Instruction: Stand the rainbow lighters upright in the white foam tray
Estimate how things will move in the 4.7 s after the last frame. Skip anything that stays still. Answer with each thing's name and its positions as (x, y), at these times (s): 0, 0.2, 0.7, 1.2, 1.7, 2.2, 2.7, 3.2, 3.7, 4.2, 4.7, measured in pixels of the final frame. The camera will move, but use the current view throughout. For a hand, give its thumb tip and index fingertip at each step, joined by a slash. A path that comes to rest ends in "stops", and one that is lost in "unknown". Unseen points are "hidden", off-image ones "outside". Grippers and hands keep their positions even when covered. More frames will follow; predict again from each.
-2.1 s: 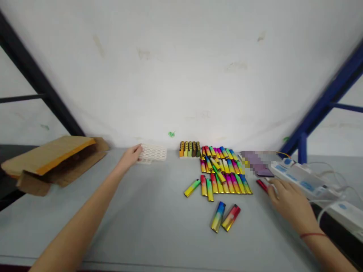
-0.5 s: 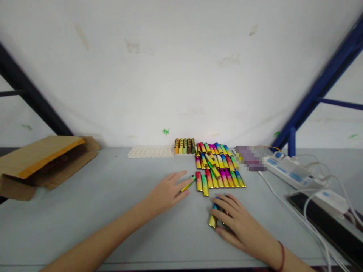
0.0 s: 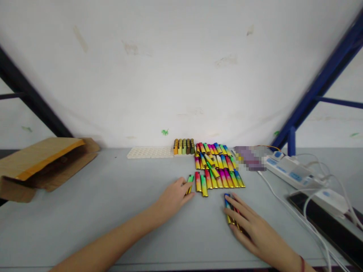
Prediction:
green-topped rainbow lighter: (189, 184) (193, 186) (192, 184) (195, 183) (198, 184) hidden hidden hidden hidden hidden hidden
blue-topped rainbow lighter: (229, 209) (231, 206) (234, 205) (232, 190) (224, 178) (221, 177) (221, 177) (221, 177) (221, 177) (221, 177) hidden
red-topped rainbow lighter: (237, 215) (239, 213) (242, 211) (238, 192) (230, 190) (233, 191) (226, 180) (227, 178) (227, 178) (227, 178) hidden
left hand: (193, 193)/(194, 185) (206, 203)/(200, 181) (201, 203)/(201, 177) (199, 195)/(196, 175) (206, 192)/(206, 175) (205, 190)/(206, 174) (204, 189)/(206, 178) (207, 190)/(208, 175) (216, 183)/(212, 164) (214, 185)/(211, 170) (207, 189)/(208, 175)
right hand: (233, 225)/(223, 211) (234, 222)/(225, 211) (231, 215)/(230, 191) (229, 199)/(229, 179) (221, 184)/(217, 176) (234, 199)/(227, 190) (226, 174)/(221, 173) (236, 155)/(237, 156) (240, 156)/(241, 156) (233, 161)/(231, 159) (214, 180)/(213, 182)

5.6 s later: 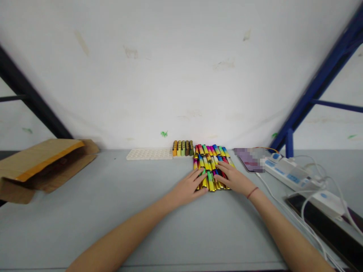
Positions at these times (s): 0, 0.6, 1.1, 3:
white foam tray: (139, 154) (139, 154) (139, 154) (138, 172)
left hand: (208, 190)/(208, 175) (179, 170)/(182, 169) (178, 172)/(181, 167) (141, 174)/(141, 172)
right hand: (215, 177)/(215, 166) (184, 222)/(177, 215) (178, 225)/(170, 209) (204, 175)/(209, 179)

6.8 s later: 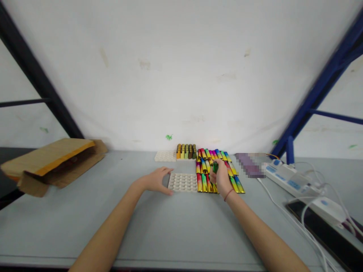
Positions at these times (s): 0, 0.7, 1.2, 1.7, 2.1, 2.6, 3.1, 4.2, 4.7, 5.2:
white foam tray: (183, 182) (183, 183) (179, 184) (176, 179) (176, 179) (182, 181) (190, 182) stops
green-topped rainbow lighter: hidden (175, 167) (169, 171) (179, 168) stops
red-topped rainbow lighter: (200, 183) hidden hidden hidden (193, 186) (200, 182) (211, 169) hidden hidden hidden
left hand: (171, 196)/(174, 172) (171, 197)/(173, 176) (172, 197)/(174, 176) (165, 192)/(164, 177) (165, 190)/(167, 174) (172, 192)/(172, 175) (181, 194)/(180, 173) stops

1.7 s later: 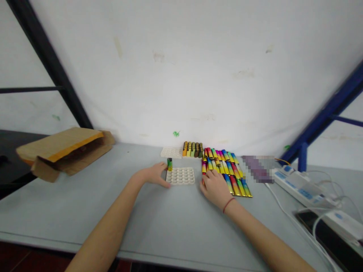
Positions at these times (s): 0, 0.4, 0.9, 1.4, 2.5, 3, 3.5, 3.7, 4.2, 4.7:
white foam tray: (181, 176) (181, 176) (187, 178) (195, 180) (195, 179) (195, 179) (195, 179) (195, 179) (190, 180) (187, 180)
red-topped rainbow lighter: hidden (198, 184) (207, 181) (219, 169) hidden hidden hidden (226, 174) (191, 168) (185, 169)
left hand: (170, 188)/(169, 173) (170, 186)/(172, 170) (177, 189)/(178, 171) (185, 191)/(186, 170) stops
right hand: (202, 180)/(204, 181) (203, 189)/(198, 187) (204, 182)/(199, 176) (214, 167)/(215, 170) unknown

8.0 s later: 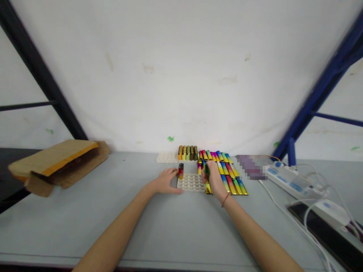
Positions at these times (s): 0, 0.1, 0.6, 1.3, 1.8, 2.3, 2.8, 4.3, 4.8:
white foam tray: (191, 182) (191, 182) (186, 184) (184, 185) (190, 182) (190, 182) (192, 183) stops
green-topped rainbow lighter: (207, 172) (201, 171) (186, 177) (182, 177) stops
green-topped rainbow lighter: hidden hidden hidden hidden (207, 185) (207, 185) (209, 162) (213, 170) (210, 171)
right hand: (209, 162)/(205, 171) (200, 166)/(198, 173) (187, 177)/(183, 175) (188, 178)/(182, 168) (209, 196)/(206, 179) (207, 200)/(207, 181) (207, 176)/(207, 161) (212, 161)/(210, 173) unknown

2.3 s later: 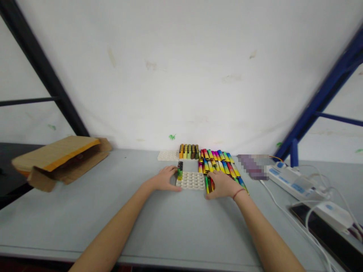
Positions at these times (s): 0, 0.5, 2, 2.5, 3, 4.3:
green-topped rainbow lighter: (208, 184) (210, 162) (214, 169) (211, 170) (209, 171) (184, 178)
right hand: (207, 199)/(208, 180) (209, 175)/(208, 160) (214, 160)/(211, 172) unknown

